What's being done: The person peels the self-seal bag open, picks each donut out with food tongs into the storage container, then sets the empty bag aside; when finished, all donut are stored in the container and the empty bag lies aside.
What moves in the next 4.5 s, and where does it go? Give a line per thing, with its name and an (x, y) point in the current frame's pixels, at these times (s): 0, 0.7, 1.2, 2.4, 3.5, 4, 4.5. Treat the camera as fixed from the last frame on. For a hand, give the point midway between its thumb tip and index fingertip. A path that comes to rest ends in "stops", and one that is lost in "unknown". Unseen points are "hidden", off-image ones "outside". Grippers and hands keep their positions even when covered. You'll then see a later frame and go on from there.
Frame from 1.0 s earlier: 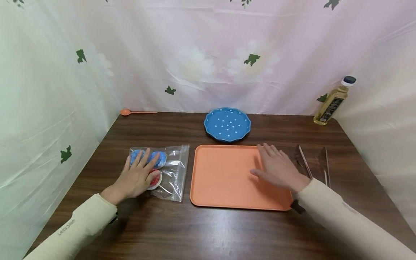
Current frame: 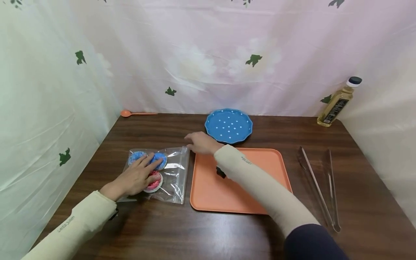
left hand: (162, 169) (159, 168) (159, 167) (156, 165) stops
right hand: (187, 143) (181, 151) (186, 149) (183, 160) (184, 179) (196, 179) (265, 182)

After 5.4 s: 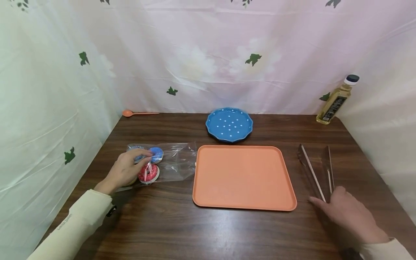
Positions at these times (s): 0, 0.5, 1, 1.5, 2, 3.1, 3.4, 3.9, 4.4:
metal food tongs: (322, 181) (323, 176) (293, 159) (249, 157) (221, 157) (189, 157) (182, 156) stops
left hand: (152, 158) (155, 156) (158, 157) (156, 155) (156, 156) (161, 157) (166, 159) stops
right hand: (330, 200) (338, 188) (306, 174) (267, 170) (239, 165) (206, 161) (200, 159) stops

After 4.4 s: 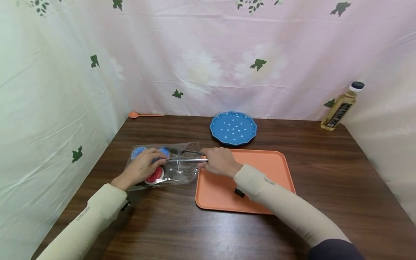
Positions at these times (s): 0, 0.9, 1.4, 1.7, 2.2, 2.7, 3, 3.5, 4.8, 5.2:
metal food tongs: (185, 157) (197, 159) (210, 160) (216, 161) (236, 162) (247, 163) (252, 163) (255, 162) (235, 157) (223, 156)
blue sprinkled donut: (162, 155) (176, 157) (187, 159) (192, 159) (211, 157) (221, 159) (226, 158) (228, 157) stops
right hand: (201, 160) (210, 164) (224, 167) (233, 168) (253, 173) (266, 177) (271, 177) (277, 178) (254, 162) (240, 161)

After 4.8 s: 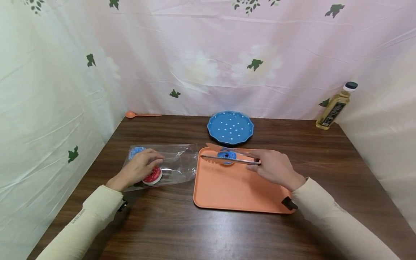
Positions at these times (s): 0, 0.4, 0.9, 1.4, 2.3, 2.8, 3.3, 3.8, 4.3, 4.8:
metal food tongs: (232, 156) (220, 156) (205, 161) (196, 163) (180, 168) (195, 163) (192, 162) (192, 163) (204, 165) (215, 165)
red sprinkled donut: (153, 175) (153, 175) (153, 175) (153, 175) (151, 175) (168, 166) (170, 164) (171, 164) (182, 165) (192, 164)
right hand: (251, 161) (237, 161) (222, 167) (212, 169) (196, 169) (213, 169) (210, 170) (207, 170) (220, 175) (231, 174)

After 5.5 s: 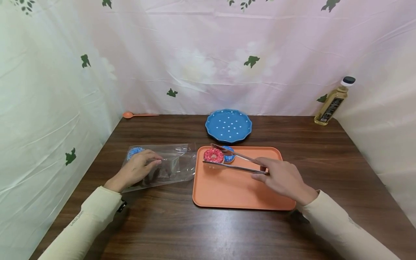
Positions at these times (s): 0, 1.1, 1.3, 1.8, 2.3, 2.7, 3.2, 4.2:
metal food tongs: (239, 160) (276, 163) (277, 164) (277, 162) (276, 159) (268, 155) (239, 158) (197, 163)
red sprinkled donut: (213, 157) (251, 155) stops
right hand: (256, 171) (294, 176) (296, 176) (296, 175) (294, 172) (286, 167) (257, 166) (212, 169)

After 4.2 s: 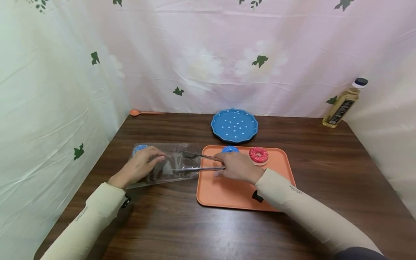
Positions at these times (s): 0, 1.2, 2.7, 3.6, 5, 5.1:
metal food tongs: (202, 162) (171, 157) (194, 159) (217, 161) (262, 185) (262, 186)
blue sprinkled donut: (140, 150) (140, 150) (169, 157) (190, 159) (228, 183) (229, 184)
right hand: (217, 169) (186, 160) (208, 167) (234, 168) (282, 195) (283, 196)

